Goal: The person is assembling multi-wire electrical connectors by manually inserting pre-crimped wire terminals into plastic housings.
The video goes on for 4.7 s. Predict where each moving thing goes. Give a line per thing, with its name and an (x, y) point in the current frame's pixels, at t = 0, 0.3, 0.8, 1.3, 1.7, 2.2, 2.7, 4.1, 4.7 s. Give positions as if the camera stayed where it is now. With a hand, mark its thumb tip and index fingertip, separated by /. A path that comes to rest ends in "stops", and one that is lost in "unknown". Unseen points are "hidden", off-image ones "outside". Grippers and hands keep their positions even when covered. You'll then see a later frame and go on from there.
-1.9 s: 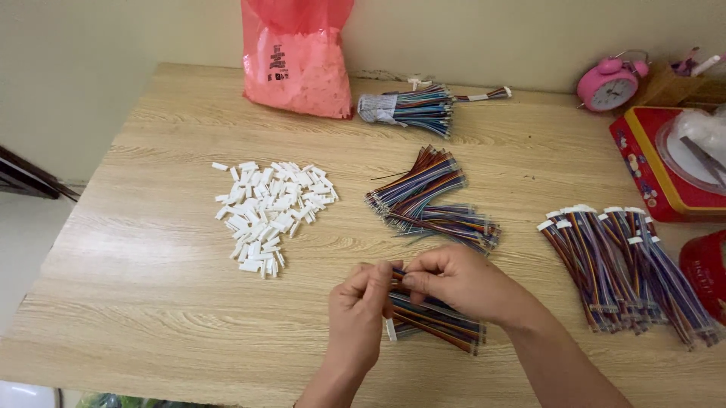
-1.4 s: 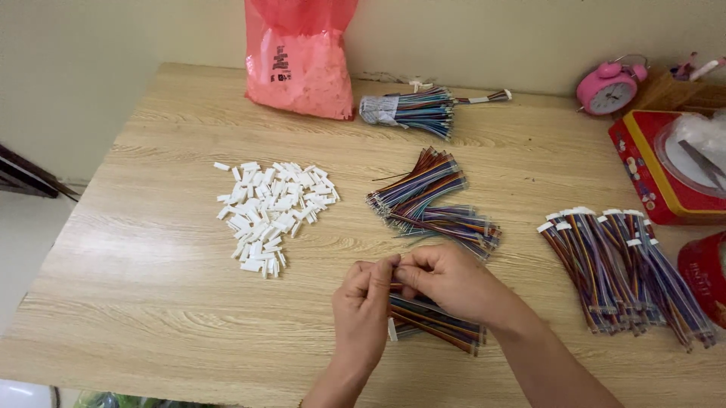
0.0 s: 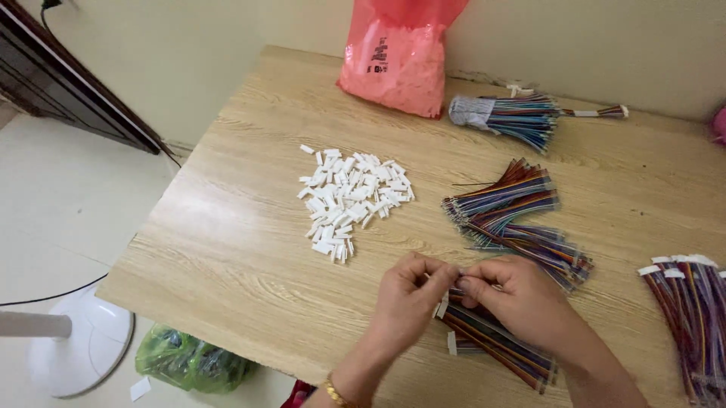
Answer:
bunch of multicolored wires: (465, 280) (460, 272) (464, 272) (473, 288) (472, 300) (472, 306) (475, 309) (478, 308) (482, 311)
white plastic connector housing: hidden hidden hidden (441, 286) (446, 287) (449, 290) (451, 293) stops
left hand: (449, 267)/(451, 274) (373, 222)/(367, 214) (373, 230)/(377, 223) (432, 286)/(444, 274) (439, 291)/(446, 269) (441, 294)/(450, 275) (444, 296)/(453, 277) (445, 296)/(452, 279) (450, 301)/(457, 282)
right hand: (460, 283)/(468, 289) (457, 275)/(457, 289) (464, 275)/(462, 288) (475, 292)/(475, 305) (473, 310)/(479, 321) (472, 317)/(482, 319) (471, 315)/(481, 321) (476, 317)/(486, 321) (479, 318)/(485, 325)

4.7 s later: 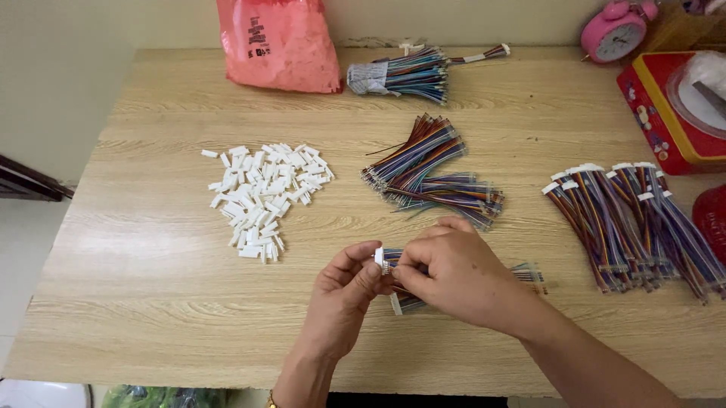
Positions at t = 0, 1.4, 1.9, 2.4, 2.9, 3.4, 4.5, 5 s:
left hand: (375, 266)/(380, 246) (376, 271)/(378, 250) (378, 271)/(381, 249) (377, 273)/(380, 251) (381, 273)/(382, 253) (382, 272)/(381, 250) (389, 276)/(390, 255) (388, 275)/(389, 257)

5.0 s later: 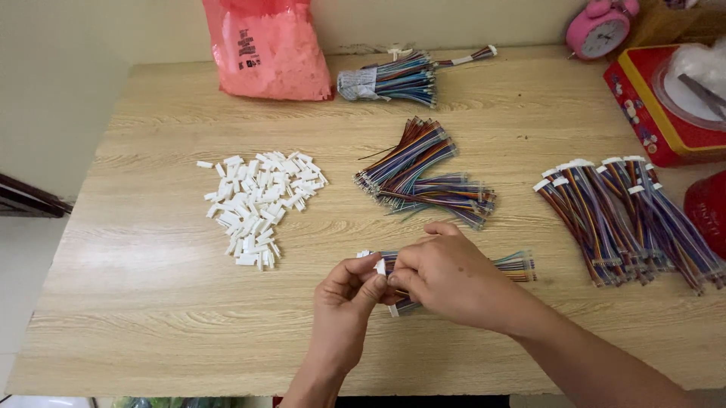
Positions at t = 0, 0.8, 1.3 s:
bunch of multicolored wires: (399, 269) (397, 255) (367, 233)
white plastic connector housing: (380, 267) (336, 249) hidden
left hand: (382, 279)/(383, 261) (332, 258)/(333, 239) (357, 257)/(349, 246)
right hand: (395, 279)/(407, 286) (437, 244)/(448, 252) (414, 239)/(414, 250)

